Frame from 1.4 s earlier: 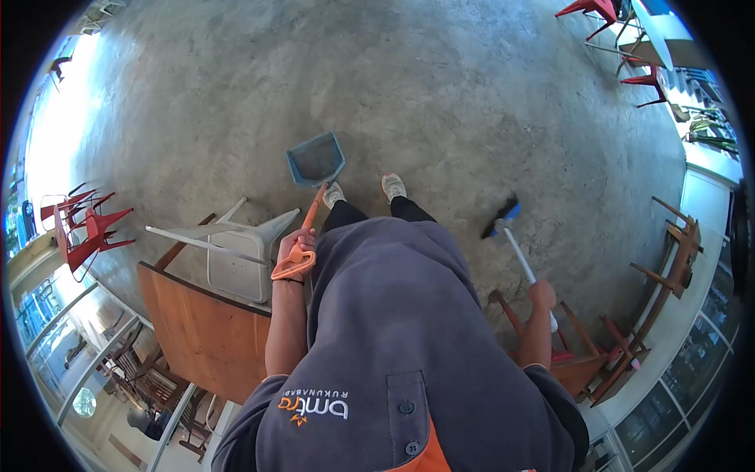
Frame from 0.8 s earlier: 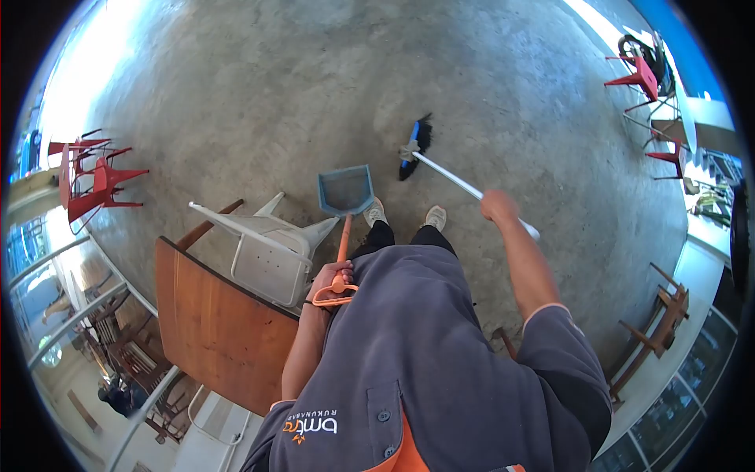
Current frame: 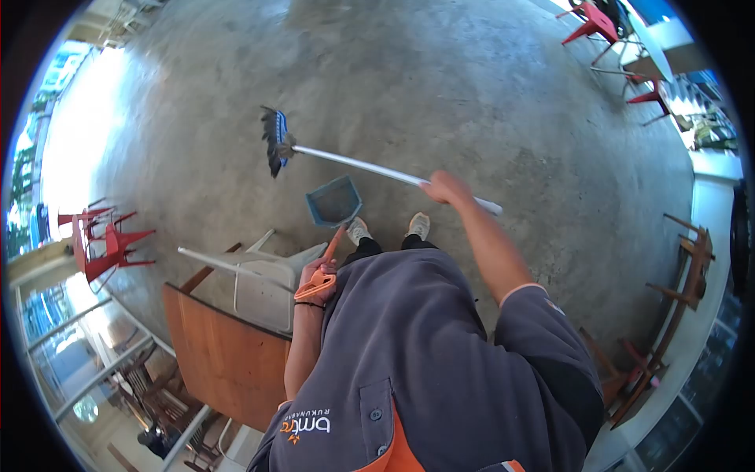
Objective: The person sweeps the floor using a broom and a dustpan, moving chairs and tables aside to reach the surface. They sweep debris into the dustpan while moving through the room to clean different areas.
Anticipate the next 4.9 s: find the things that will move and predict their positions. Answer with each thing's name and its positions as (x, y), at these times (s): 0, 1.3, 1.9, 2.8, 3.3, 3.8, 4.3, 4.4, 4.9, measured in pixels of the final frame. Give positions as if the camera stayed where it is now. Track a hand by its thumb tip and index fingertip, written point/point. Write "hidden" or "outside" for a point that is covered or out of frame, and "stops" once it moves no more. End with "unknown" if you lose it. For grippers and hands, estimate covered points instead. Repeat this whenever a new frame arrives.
blue broom with white handle: (354, 163) (452, 129) (252, 100) (592, 136) (510, 84) (351, 14) outside (383, 0) (562, 52)
blue dustpan with orange handle: (335, 209) (320, 138) (253, 164) (422, 65) (367, 60) (312, 51) (331, 47) (347, 39) (433, 15)
left hand: (325, 256)/(330, 261) (296, 178)/(305, 183) (269, 190)/(269, 193) (386, 83)/(384, 83) (345, 82)/(342, 83) (316, 74)/(315, 77) (332, 60)/(333, 63) (341, 52)/(343, 55) (399, 12)/(407, 16)
right hand: (424, 184)/(438, 190) (479, 155)/(479, 157) (300, 99)/(311, 102) (610, 171)/(609, 176) (532, 106)/(533, 110) (385, 18)/(386, 22) (389, 2)/(397, 9) (424, 9)/(430, 16) (583, 74)/(584, 80)

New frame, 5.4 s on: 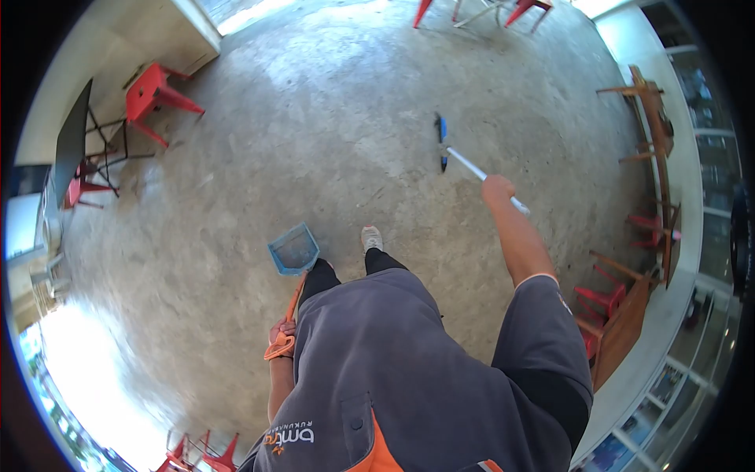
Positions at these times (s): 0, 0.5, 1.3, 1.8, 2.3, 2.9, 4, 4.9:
blue broom with white handle: (468, 164) (248, 219) (237, 225) (446, 92) (365, 84) (140, 214) (368, 16) (140, 126)
blue dustpan with orange handle: (296, 257) (240, 297) (232, 306) (258, 194) (229, 187) (186, 280) (206, 120) (146, 194)
left hand: (283, 316)/(290, 318) (258, 341)/(262, 341) (248, 326)/(249, 324) (247, 243)/(249, 244) (227, 250)/(232, 252) (207, 307)/(209, 309) (192, 167)/(195, 167) (156, 218)/(157, 220)
right hand: (491, 185)/(491, 185) (284, 214)/(287, 211) (278, 210)/(291, 205) (482, 120)/(484, 123) (394, 96)/(396, 98) (162, 195)/(166, 194) (396, 29)/(402, 32) (157, 108)/(163, 107)

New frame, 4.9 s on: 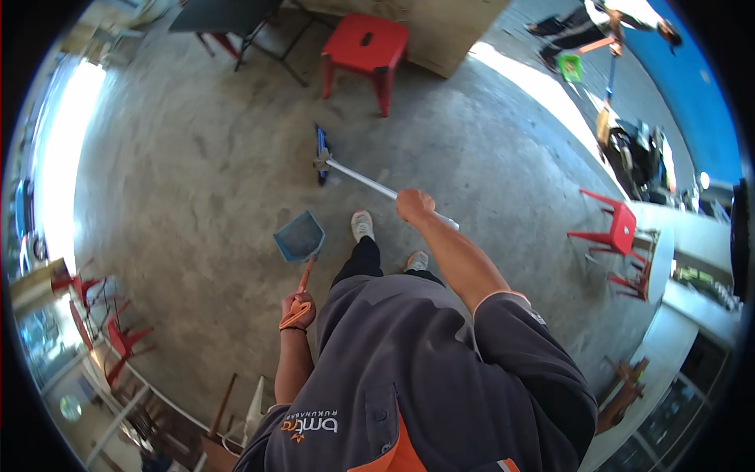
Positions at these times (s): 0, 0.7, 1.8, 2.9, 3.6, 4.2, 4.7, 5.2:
blue broom with white handle: (363, 179) (443, 192) (492, 145) (417, 144) (287, 137) (222, 171) (305, 210) (297, 154)
blue dustpan with orange handle: (302, 243) (312, 234) (353, 194) (266, 221) (246, 214) (285, 266) (372, 176) (417, 153)
left hand: (300, 289)/(299, 291) (309, 248)/(321, 246) (349, 236)/(354, 237) (277, 241)/(282, 230) (268, 249)/(270, 255) (317, 250)/(323, 253) (405, 143)/(406, 143) (438, 116)/(435, 117)
right hand: (402, 205)/(404, 205) (491, 223)/(499, 228) (523, 168)/(520, 169) (482, 153)/(501, 161) (331, 137)/(348, 139) (254, 136)/(260, 126) (292, 165)/(289, 163) (275, 117)/(272, 110)

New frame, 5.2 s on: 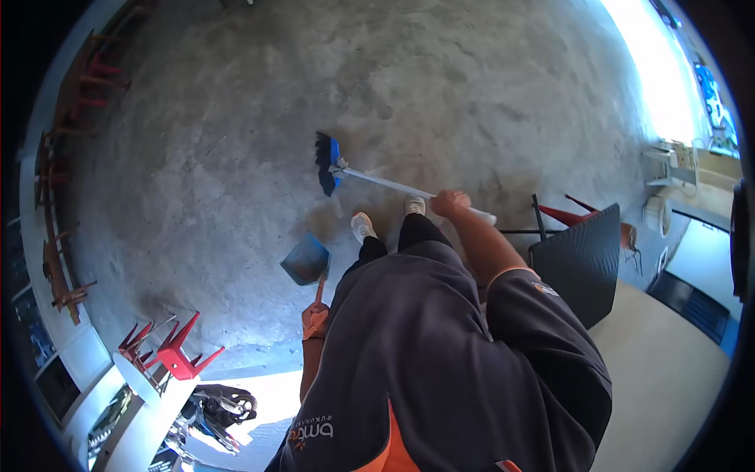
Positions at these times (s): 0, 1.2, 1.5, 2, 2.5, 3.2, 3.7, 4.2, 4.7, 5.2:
blue broom with white handle: (388, 184) (446, 152) (335, 160) (329, 150) (519, 127) (498, 80) (297, 71) (335, 54) (516, 42) (492, 17)
blue dustpan with orange handle: (308, 265) (329, 222) (298, 253) (289, 243) (326, 158) (333, 145) (287, 176) (266, 142) (307, 62) (312, 33)
left hand: (320, 305)/(321, 303) (342, 257)/(342, 255) (319, 272)/(321, 260) (309, 267)/(315, 257) (327, 192)/(333, 189) (335, 171)/(348, 166) (294, 195)/(305, 191) (276, 166)/(279, 164) (294, 86)/(304, 85) (307, 59)/(308, 62)
right hand: (433, 199)/(445, 202) (497, 156)/(500, 157) (387, 156)/(389, 155) (372, 145)/(381, 142) (555, 150)/(560, 153) (543, 87)/(543, 92) (344, 66)/(347, 66) (382, 47)/(393, 48) (544, 57)/(548, 60) (528, 28)/(539, 34)

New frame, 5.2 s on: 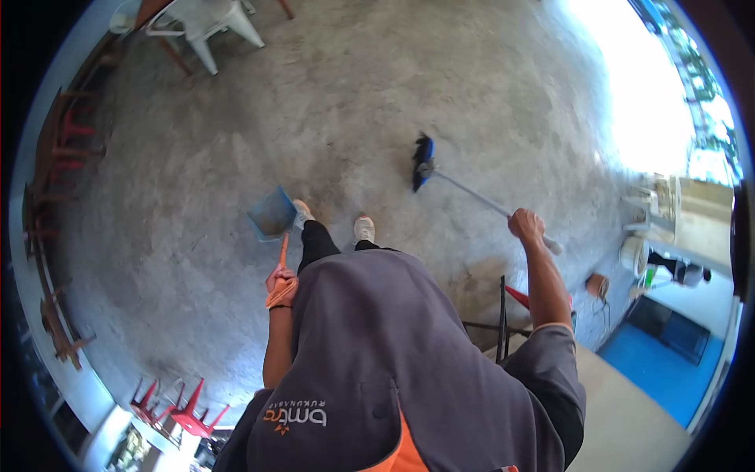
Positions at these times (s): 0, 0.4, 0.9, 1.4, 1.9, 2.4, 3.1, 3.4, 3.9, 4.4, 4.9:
blue broom with white handle: (472, 194) (282, 176) (233, 168) (416, 123) (484, 103) (266, 76) (194, 107) (272, 69) (444, 62) (293, 23) (169, 70)
blue dustpan with orange handle: (275, 222) (234, 242) (202, 255) (233, 185) (238, 108) (203, 141) (162, 184) (186, 152) (228, 96) (203, 82) (154, 115)
left hand: (277, 264)/(279, 268) (242, 266)/(243, 269) (224, 281)/(224, 285) (225, 215)/(228, 215) (221, 156)/(224, 158) (199, 170)/(202, 170) (176, 200)/(175, 203) (182, 174)/(181, 177) (201, 128)/(201, 131) (190, 123)/(191, 123) (158, 142)/(157, 145)
right hand: (510, 217)/(520, 220) (330, 182)/(341, 180) (267, 164)/(277, 162) (462, 147)/(472, 149) (511, 117)/(513, 120) (307, 76)/(316, 78) (219, 94)/(231, 93) (306, 63)/(323, 65) (449, 81)/(453, 86) (330, 15)/(345, 20) (194, 57)/(199, 57)

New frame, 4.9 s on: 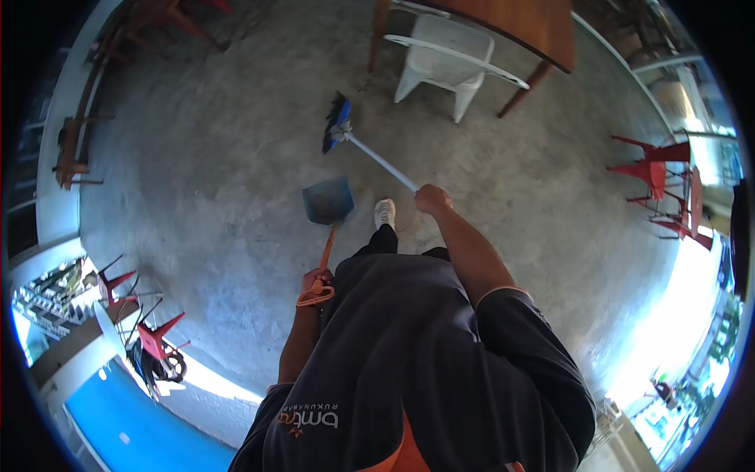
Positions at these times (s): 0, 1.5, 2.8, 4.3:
blue broom with white handle: (381, 162) (574, 291) (573, 219) (602, 176)
blue dustpan with orange handle: (329, 209) (481, 192) (472, 177) (528, 139)
left hand: (323, 267)/(321, 271) (442, 211)/(445, 221) (455, 185)/(456, 191) (521, 154)/(521, 156)
right hand: (422, 197)/(425, 195) (576, 329)/(572, 336) (587, 261)/(587, 265) (618, 212)/(618, 220)

